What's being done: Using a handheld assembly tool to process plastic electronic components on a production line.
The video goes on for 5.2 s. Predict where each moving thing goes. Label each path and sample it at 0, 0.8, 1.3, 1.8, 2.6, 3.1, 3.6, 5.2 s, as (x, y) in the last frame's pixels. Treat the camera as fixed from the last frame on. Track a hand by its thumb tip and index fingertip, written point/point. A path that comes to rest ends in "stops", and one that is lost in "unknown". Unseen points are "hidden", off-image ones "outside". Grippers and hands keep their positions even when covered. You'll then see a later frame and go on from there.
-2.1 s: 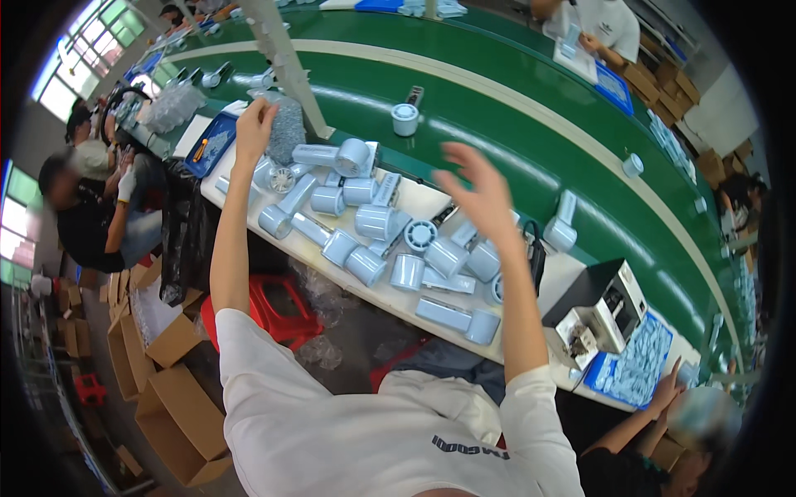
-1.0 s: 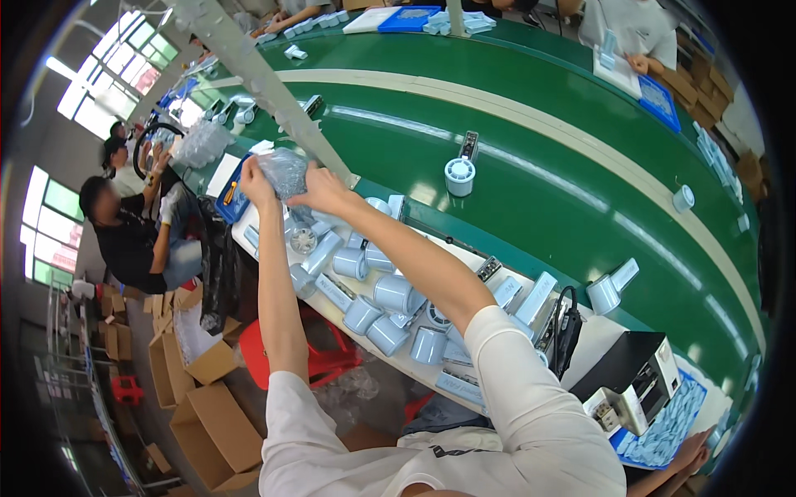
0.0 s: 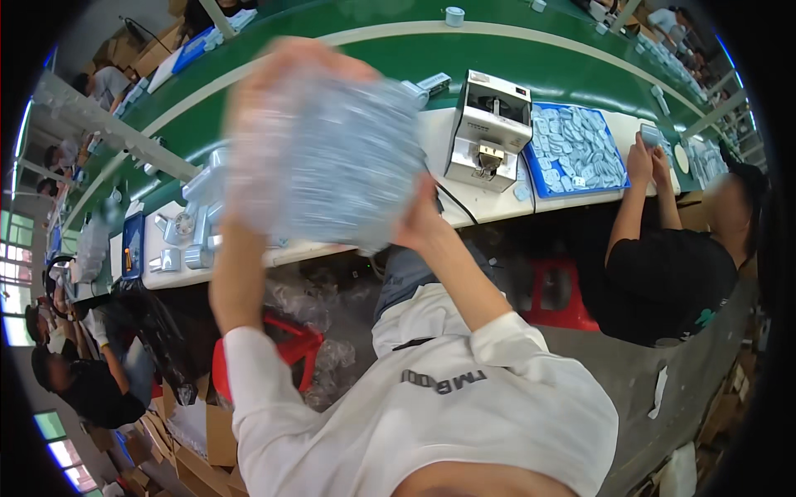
clear plastic bag of screws: (338, 162) (549, 139) (576, 126) (576, 138) (562, 119) (562, 119) (565, 114) (565, 121)
left hand: (304, 56)/(332, 73) (498, 60)/(538, 61) (509, 69)/(524, 65) (552, 97)/(540, 99) (517, 100)/(528, 102) (515, 100)/(531, 102) (519, 103)/(536, 106) (522, 105)/(541, 110)
right hand: (434, 166)/(344, 154) (584, 195)/(550, 150) (600, 190)/(571, 154) (600, 191)/(574, 160) (600, 158)/(582, 142) (602, 159)/(585, 144) unknown

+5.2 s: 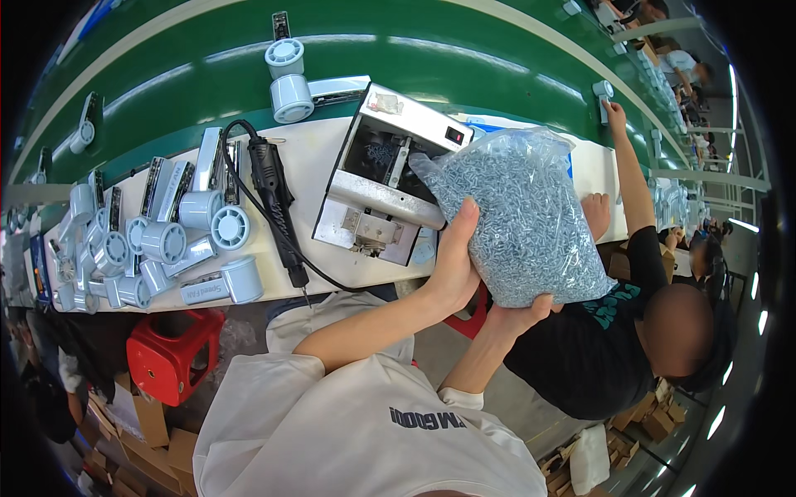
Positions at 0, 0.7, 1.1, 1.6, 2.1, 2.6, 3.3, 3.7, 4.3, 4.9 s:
clear plastic bag of screws: (522, 217) (521, 216) (521, 216) (523, 214) (527, 212) (526, 209) (521, 204) (524, 207) (519, 207) (507, 266)

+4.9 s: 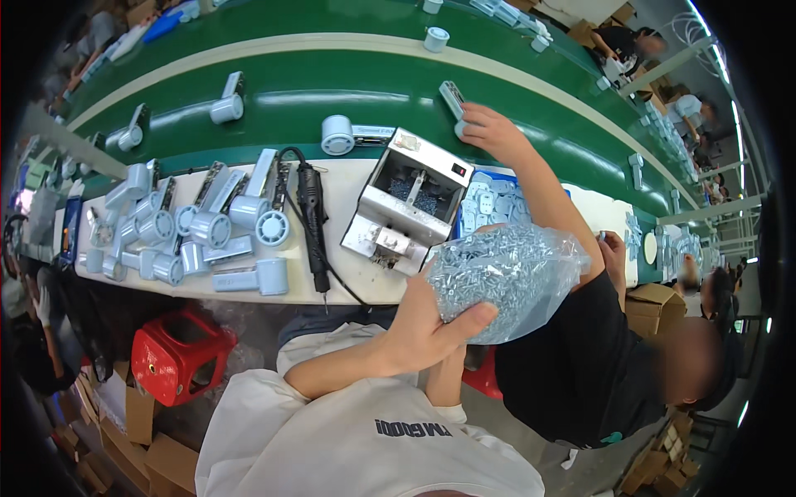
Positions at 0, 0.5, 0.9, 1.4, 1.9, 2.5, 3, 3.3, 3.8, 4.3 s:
clear plastic bag of screws: (500, 280) (350, 279) (231, 161) (85, 155) (78, 197) (91, 168) (94, 188) (86, 185) stops
light blue handheld fan: (456, 108) (456, 108) (456, 108) (456, 108) (456, 108) (598, 211) (581, 208) (540, 186) (228, 261) (192, 337)
light blue handheld fan: (348, 134) (348, 134) (348, 134) (348, 134) (348, 134) (348, 134) (348, 134) (348, 134) (348, 134) (380, 58)
left hand: (496, 314)/(489, 244) (304, 368)/(321, 276) (103, 206)/(146, 186) (39, 162)/(49, 157) (74, 213)/(60, 196) (76, 173)/(60, 172) (89, 231)/(72, 210) (354, 320)/(346, 272) (234, 344)/(216, 290) (137, 366)/(140, 328)
right hand: (459, 129)/(451, 120) (362, 325)/(352, 264) (220, 281)/(188, 210) (89, 182)/(84, 192) (74, 273)/(67, 256) (604, 223)/(626, 224) (587, 205)/(610, 198) (612, 313)/(648, 263) (474, 141)/(475, 118) (379, 113)/(398, 95)

